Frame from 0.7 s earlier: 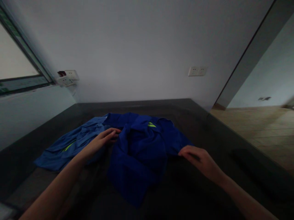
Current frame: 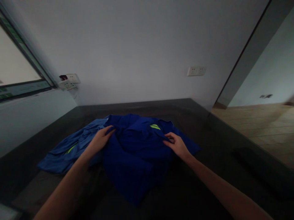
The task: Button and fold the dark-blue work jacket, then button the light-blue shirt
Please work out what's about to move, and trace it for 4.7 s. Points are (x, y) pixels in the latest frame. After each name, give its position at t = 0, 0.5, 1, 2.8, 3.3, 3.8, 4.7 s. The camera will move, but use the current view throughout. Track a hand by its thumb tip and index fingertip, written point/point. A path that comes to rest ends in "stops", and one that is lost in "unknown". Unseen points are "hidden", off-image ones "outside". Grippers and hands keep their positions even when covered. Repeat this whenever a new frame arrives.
dark-blue work jacket with reflective stripes: (139, 150) (137, 148) (142, 147) (138, 156) (141, 154) (148, 158) (151, 174)
left hand: (117, 131)/(119, 131) (107, 132)/(108, 127) (129, 145)/(126, 133) (92, 126)/(87, 122) (83, 124)/(86, 118) (107, 137)/(108, 127) unknown
right hand: (163, 142)/(163, 138) (169, 127)/(169, 126) (122, 186)/(113, 170) (163, 129)/(163, 125) (170, 126)/(169, 125) (197, 127)/(198, 127) (176, 151)/(177, 155)

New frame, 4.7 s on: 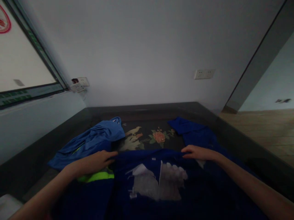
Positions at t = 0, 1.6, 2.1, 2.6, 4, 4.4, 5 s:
dark-blue work jacket with reflective stripes: (156, 180) (154, 152) (151, 156) (154, 155) (160, 182) (157, 178) (154, 182)
light-blue shirt: (87, 142) (87, 142) (75, 145) (66, 148) stops
right hand: (182, 157)/(183, 161) (164, 117)/(164, 111) (153, 149)/(150, 138) (158, 151)/(154, 143) outside (172, 205)/(166, 202) (155, 202)/(143, 200)

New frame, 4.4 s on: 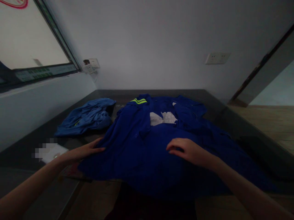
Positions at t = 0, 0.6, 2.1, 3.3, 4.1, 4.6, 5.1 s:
dark-blue work jacket with reflective stripes: (158, 144) (156, 143) (157, 136) (155, 131) (158, 126) (158, 127) (155, 130)
left hand: (104, 147)/(108, 137) (91, 155)/(99, 141) (136, 147)/(136, 140) (122, 133)/(126, 130) (134, 102)/(135, 105) (116, 87)/(117, 88) (118, 108)/(120, 104)
right hand: (169, 152)/(165, 152) (156, 154)/(147, 153) (155, 122)/(153, 119) (153, 115)/(151, 115) (153, 110)/(147, 106) (155, 110)/(150, 105) (153, 110)/(150, 108)

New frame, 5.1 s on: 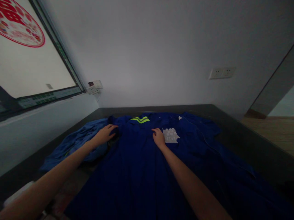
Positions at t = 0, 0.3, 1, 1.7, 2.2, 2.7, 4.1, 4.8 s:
dark-blue work jacket with reflective stripes: (158, 160) (158, 162) (162, 168) (166, 166) (165, 168) (166, 170) (154, 159) (155, 150)
left hand: (114, 134)/(118, 128) (105, 164)/(101, 163) (110, 165)/(113, 161) (186, 161)/(188, 146) outside/(228, 205) (209, 190)/(217, 185) (161, 130)/(162, 123) (166, 132)/(167, 127)
right hand: (155, 133)/(151, 130) (153, 135)/(150, 131) (184, 146)/(180, 141) outside unknown

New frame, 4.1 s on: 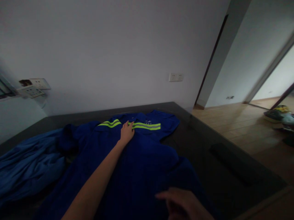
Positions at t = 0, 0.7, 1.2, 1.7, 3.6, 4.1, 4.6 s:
dark-blue work jacket with reflective stripes: (129, 160) (129, 151) (129, 150) (129, 150) (131, 148) (130, 149) (130, 151)
left hand: (133, 129)/(134, 122) (138, 131)/(139, 125) (138, 131)/(139, 126) (138, 132)/(139, 127) (138, 132)/(139, 127) (139, 131)/(139, 127) (143, 132)/(143, 128)

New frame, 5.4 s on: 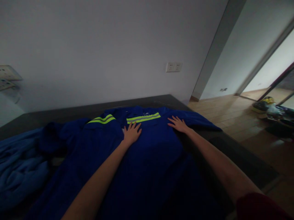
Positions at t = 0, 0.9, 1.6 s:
dark-blue work jacket with reflective stripes: (126, 154) (132, 161) (132, 166)
left hand: (141, 129)/(141, 123) (157, 133)/(158, 127) (155, 133)/(157, 128)
right hand: (169, 124)/(168, 118) (203, 186)/(199, 179) (225, 207)/(215, 190)

